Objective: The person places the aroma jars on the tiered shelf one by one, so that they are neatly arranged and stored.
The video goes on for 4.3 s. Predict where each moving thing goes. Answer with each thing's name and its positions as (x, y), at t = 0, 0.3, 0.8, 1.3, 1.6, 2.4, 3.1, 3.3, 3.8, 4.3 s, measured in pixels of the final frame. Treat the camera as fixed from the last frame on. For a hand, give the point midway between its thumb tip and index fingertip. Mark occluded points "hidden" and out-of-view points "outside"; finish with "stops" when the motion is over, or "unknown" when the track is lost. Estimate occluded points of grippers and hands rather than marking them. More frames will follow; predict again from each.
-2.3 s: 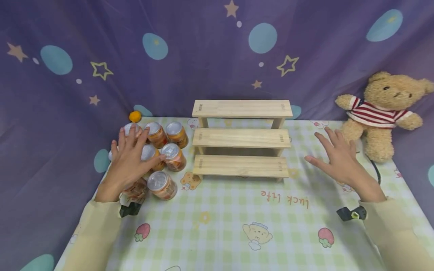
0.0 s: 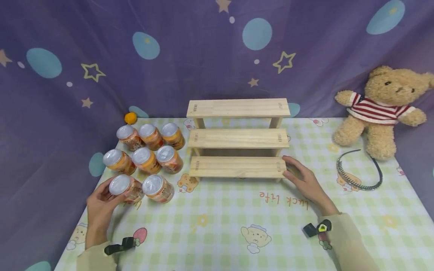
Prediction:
orange jar with silver lid: (126, 189) (122, 189) (112, 182) (115, 165) (125, 153) (160, 128) (192, 105) (201, 101) (218, 94) (235, 92)
left hand: (118, 185) (112, 184) (101, 177) (103, 161) (114, 147) (151, 119) (187, 95) (196, 91) (215, 85) (234, 81)

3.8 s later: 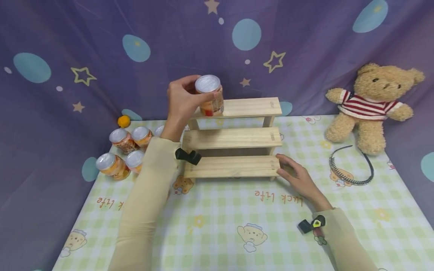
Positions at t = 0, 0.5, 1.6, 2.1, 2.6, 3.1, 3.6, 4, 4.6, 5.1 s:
orange jar with silver lid: (210, 95) (226, 92) (250, 93) stops
left hand: (207, 85) (225, 81) (250, 81) (253, 81) (249, 81) (232, 85) (208, 101) (191, 115) (164, 137) (151, 151)

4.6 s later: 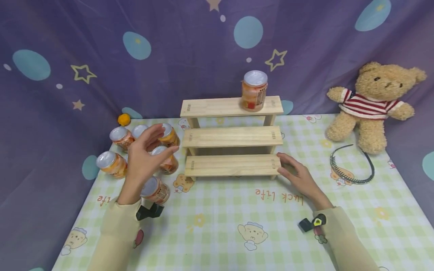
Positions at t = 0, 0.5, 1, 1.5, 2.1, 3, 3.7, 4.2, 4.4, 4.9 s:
orange jar with silver lid: (155, 190) (155, 190) (155, 190) (155, 190) (154, 189) (156, 187) (157, 173) (167, 155) (172, 150) (183, 132)
left hand: (165, 135) (151, 149) (140, 167) (142, 179) (146, 186) (147, 186) (146, 171) (154, 154) (157, 146) (170, 128)

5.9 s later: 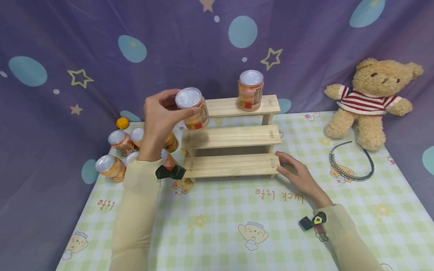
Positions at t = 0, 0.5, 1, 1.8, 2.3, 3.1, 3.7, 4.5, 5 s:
orange jar with silver lid: (193, 108) (203, 99) (211, 94) (219, 93) stops
left hand: (187, 100) (198, 89) (207, 84) (216, 83) (211, 82) (189, 98) (160, 120) (114, 143) (92, 151)

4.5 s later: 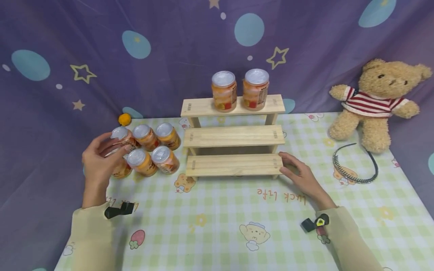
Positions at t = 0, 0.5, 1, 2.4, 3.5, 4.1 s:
yellow-orange jar with silver lid: (120, 169) (120, 169) (120, 169) (110, 165) (108, 149) (123, 132)
left hand: (117, 140) (94, 147) (100, 156) (100, 159) (99, 143) (115, 124)

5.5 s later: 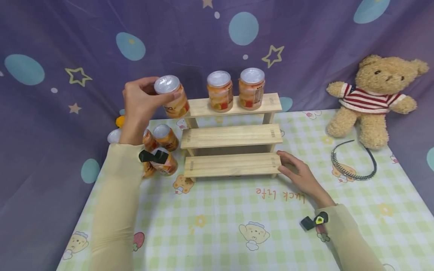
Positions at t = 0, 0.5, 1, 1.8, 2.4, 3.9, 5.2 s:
yellow-orange jar with silver lid: (172, 96) (184, 94) (191, 93) stops
left hand: (168, 87) (180, 83) (187, 82) (182, 79) (161, 86) (121, 148) (131, 161)

